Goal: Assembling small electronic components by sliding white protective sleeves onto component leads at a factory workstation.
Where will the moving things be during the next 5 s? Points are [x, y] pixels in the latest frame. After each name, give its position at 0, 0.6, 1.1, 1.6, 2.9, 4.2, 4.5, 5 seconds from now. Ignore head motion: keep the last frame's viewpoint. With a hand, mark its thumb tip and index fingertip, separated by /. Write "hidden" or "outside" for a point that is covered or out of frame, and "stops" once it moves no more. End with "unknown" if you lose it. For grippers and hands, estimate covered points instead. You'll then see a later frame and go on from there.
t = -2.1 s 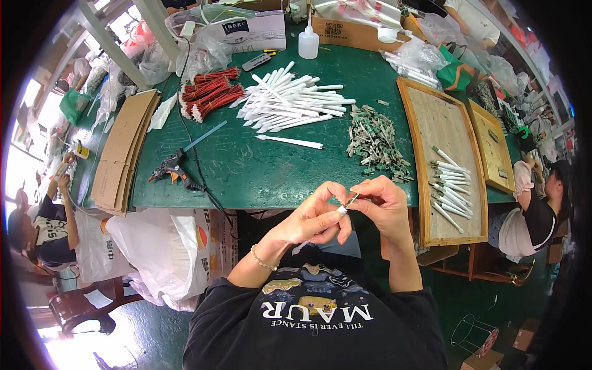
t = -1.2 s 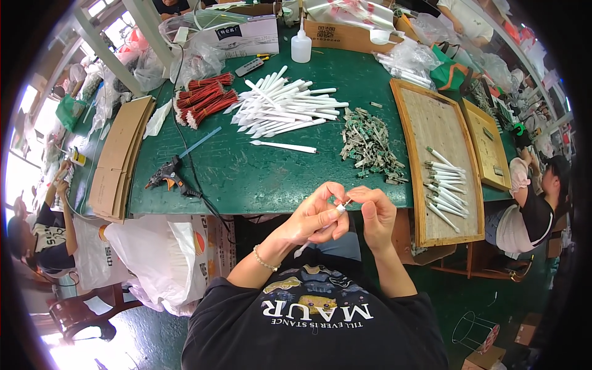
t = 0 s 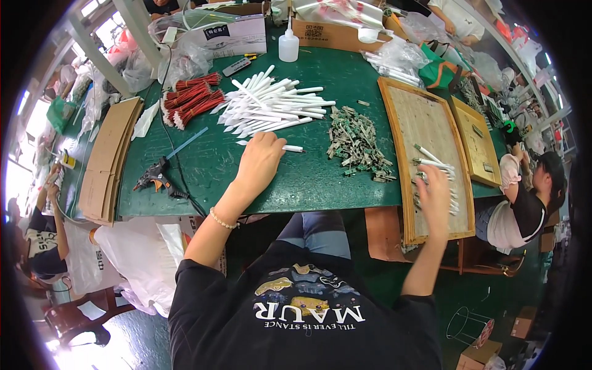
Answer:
white pen-shaped tube: [280, 147] [310, 176] [312, 191] [325, 199] [328, 208] [346, 210] [392, 210] hidden
small green circuit board: hidden [357, 162] [331, 196] [344, 184] [340, 194] [362, 200] [421, 173] hidden
left hand: [283, 151]/[284, 143] [315, 183]/[312, 173] [322, 195]/[325, 198] [324, 204]/[334, 201] [327, 212]/[336, 210] [348, 218]/[354, 206] [349, 196]/[352, 177] [289, 132]/[288, 127]
right hand: [416, 181]/[417, 171] [359, 165]/[359, 162] [333, 200]/[331, 194] [348, 185]/[349, 171] [350, 195]/[339, 187] [374, 206]/[365, 193] [420, 180]/[418, 167] [411, 178]/[410, 170]

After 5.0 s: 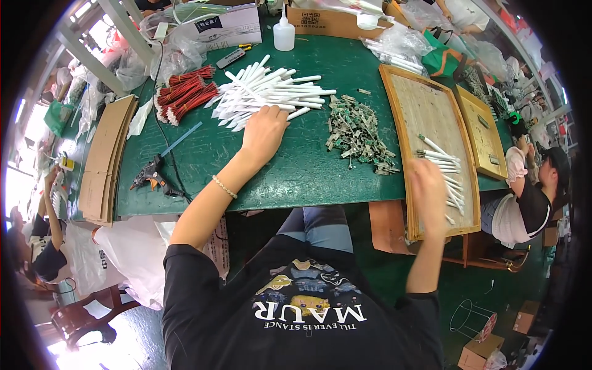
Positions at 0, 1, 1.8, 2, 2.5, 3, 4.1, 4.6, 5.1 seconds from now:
white pen-shaped tube: [284, 118] [320, 180] [326, 199] [328, 202] [318, 194] [315, 200] [325, 206] [325, 208] [334, 215]
small green circuit board: hidden [338, 185] [349, 175] [344, 177] [346, 181] [330, 200] [343, 180] [339, 183] [345, 195]
left hand: [286, 124]/[284, 118] [331, 189]/[333, 191] [319, 205]/[330, 210] [321, 207]/[332, 213] [318, 201]/[330, 206] [322, 207]/[330, 211] [321, 211]/[336, 217] [320, 213]/[336, 222] [330, 216]/[342, 226]
right hand: [415, 172]/[415, 163] [338, 190]/[335, 184] [357, 175]/[355, 160] [350, 179]/[349, 165] [349, 181]/[354, 169] [334, 202]/[342, 195] [347, 178]/[346, 162] [339, 185]/[337, 173] [359, 199]/[346, 186]

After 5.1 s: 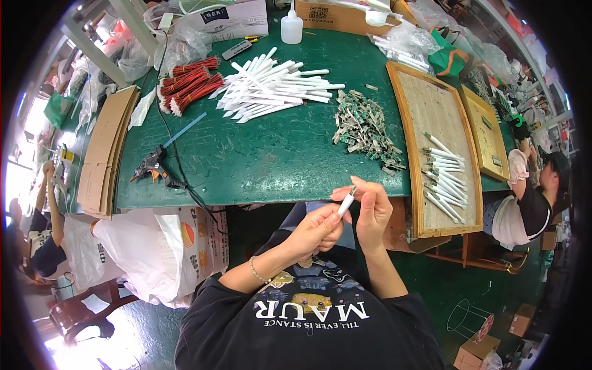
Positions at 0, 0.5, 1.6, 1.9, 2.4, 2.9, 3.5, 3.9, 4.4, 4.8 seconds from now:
white pen-shaped tube: [342, 210] [450, 199] hidden hidden hidden hidden hidden hidden hidden hidden
white pen-shaped tube: hidden hidden [286, 143] [306, 146] [334, 174] [337, 196] [335, 205] [315, 231] [316, 230] [316, 226]
small green circuit board: hidden hidden [380, 165] [361, 171] [347, 188] [367, 177] [354, 185] [347, 190] [354, 188] [348, 191]
white pen-shaped tube: hidden hidden [278, 123] [261, 114] stops
left hand: [337, 211]/[348, 222] [290, 126]/[291, 116] [281, 143]/[283, 135] [306, 147]/[311, 155] [336, 186]/[339, 189] [332, 204]/[342, 207] [334, 207]/[346, 196] [332, 214]/[347, 206] [328, 209]/[339, 200] [327, 205]/[335, 192]
right hand: [367, 194]/[354, 181] [452, 183]/[455, 166] [385, 171]/[386, 169] [365, 175]/[364, 173] [347, 189]/[346, 183] [368, 180]/[372, 161] [353, 188]/[352, 169] [349, 191]/[346, 172] [361, 186]/[357, 174] [355, 187]/[350, 178]

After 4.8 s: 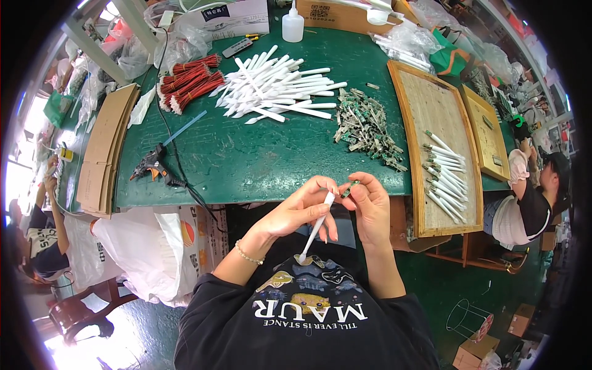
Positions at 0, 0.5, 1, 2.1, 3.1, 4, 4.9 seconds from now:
small green circuit board: [350, 190] [352, 187] [339, 187] [336, 191] [339, 201] stops
left hand: [328, 203]/[337, 191] [324, 205]/[330, 189] [328, 205]/[330, 191] [322, 203]/[326, 196] [327, 209]/[334, 199] stops
right hand: [357, 185]/[351, 176] [354, 186]/[353, 172] [341, 189]/[342, 176] [337, 192]/[339, 184] [340, 198]/[348, 187] [338, 199]/[348, 187] [341, 208]/[346, 190]

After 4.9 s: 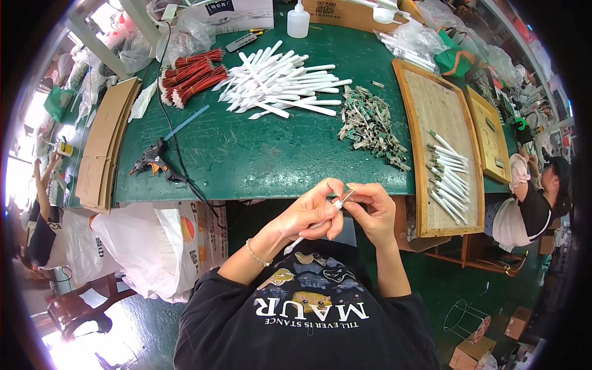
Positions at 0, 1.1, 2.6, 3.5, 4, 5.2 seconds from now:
white pen-shaped tube: hidden hidden hidden [286, 130] [281, 130] [337, 189]
small green circuit board: hidden hidden [402, 163] [359, 164] [353, 168] [365, 176]
white pen-shaped tube: [266, 107] [266, 107] [272, 99] [308, 131] stops
left hand: [333, 204]/[341, 195] [338, 207]/[341, 198] [277, 108]/[280, 100] [296, 133]/[301, 124] [305, 130]/[308, 116] [344, 194]/[349, 184]
right hand: [345, 206]/[351, 189] [356, 202]/[351, 200] [404, 167]/[406, 161] [361, 170]/[363, 164] [352, 174]/[355, 159] [366, 178]/[368, 163]

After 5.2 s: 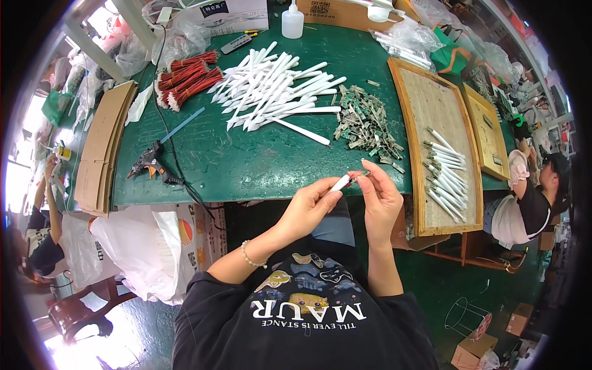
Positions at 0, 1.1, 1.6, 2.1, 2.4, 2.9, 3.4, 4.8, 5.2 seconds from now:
white pen-shaped tube: [333, 189] [336, 197] [338, 197] [346, 203] [355, 204] [456, 189] hidden hidden hidden
small green circuit board: [361, 176] [359, 180] [357, 181] [364, 190] [375, 192] hidden hidden hidden hidden
white pen-shaped tube: [302, 131] [302, 131] [302, 131] [302, 131] [302, 131] [304, 133] [319, 134] [347, 200] hidden
small green circuit board: [399, 168] [399, 168] [399, 168] [399, 168] [399, 168] [399, 168] [398, 167] [371, 181] [373, 184]
left hand: [340, 194]/[345, 184] [340, 204]/[346, 190] [342, 203]/[350, 192] [348, 208]/[356, 198] [359, 209]/[366, 199] [308, 136]/[310, 126] [318, 140]/[316, 134] [344, 210]/[350, 195] unknown
right hand: [361, 178]/[364, 163] [359, 181]/[359, 168] [363, 183]/[357, 170] [381, 197]/[369, 191] [385, 199]/[381, 191] [453, 172]/[451, 165] [400, 172]/[403, 165] [374, 182]/[374, 169] [376, 184]/[375, 172]

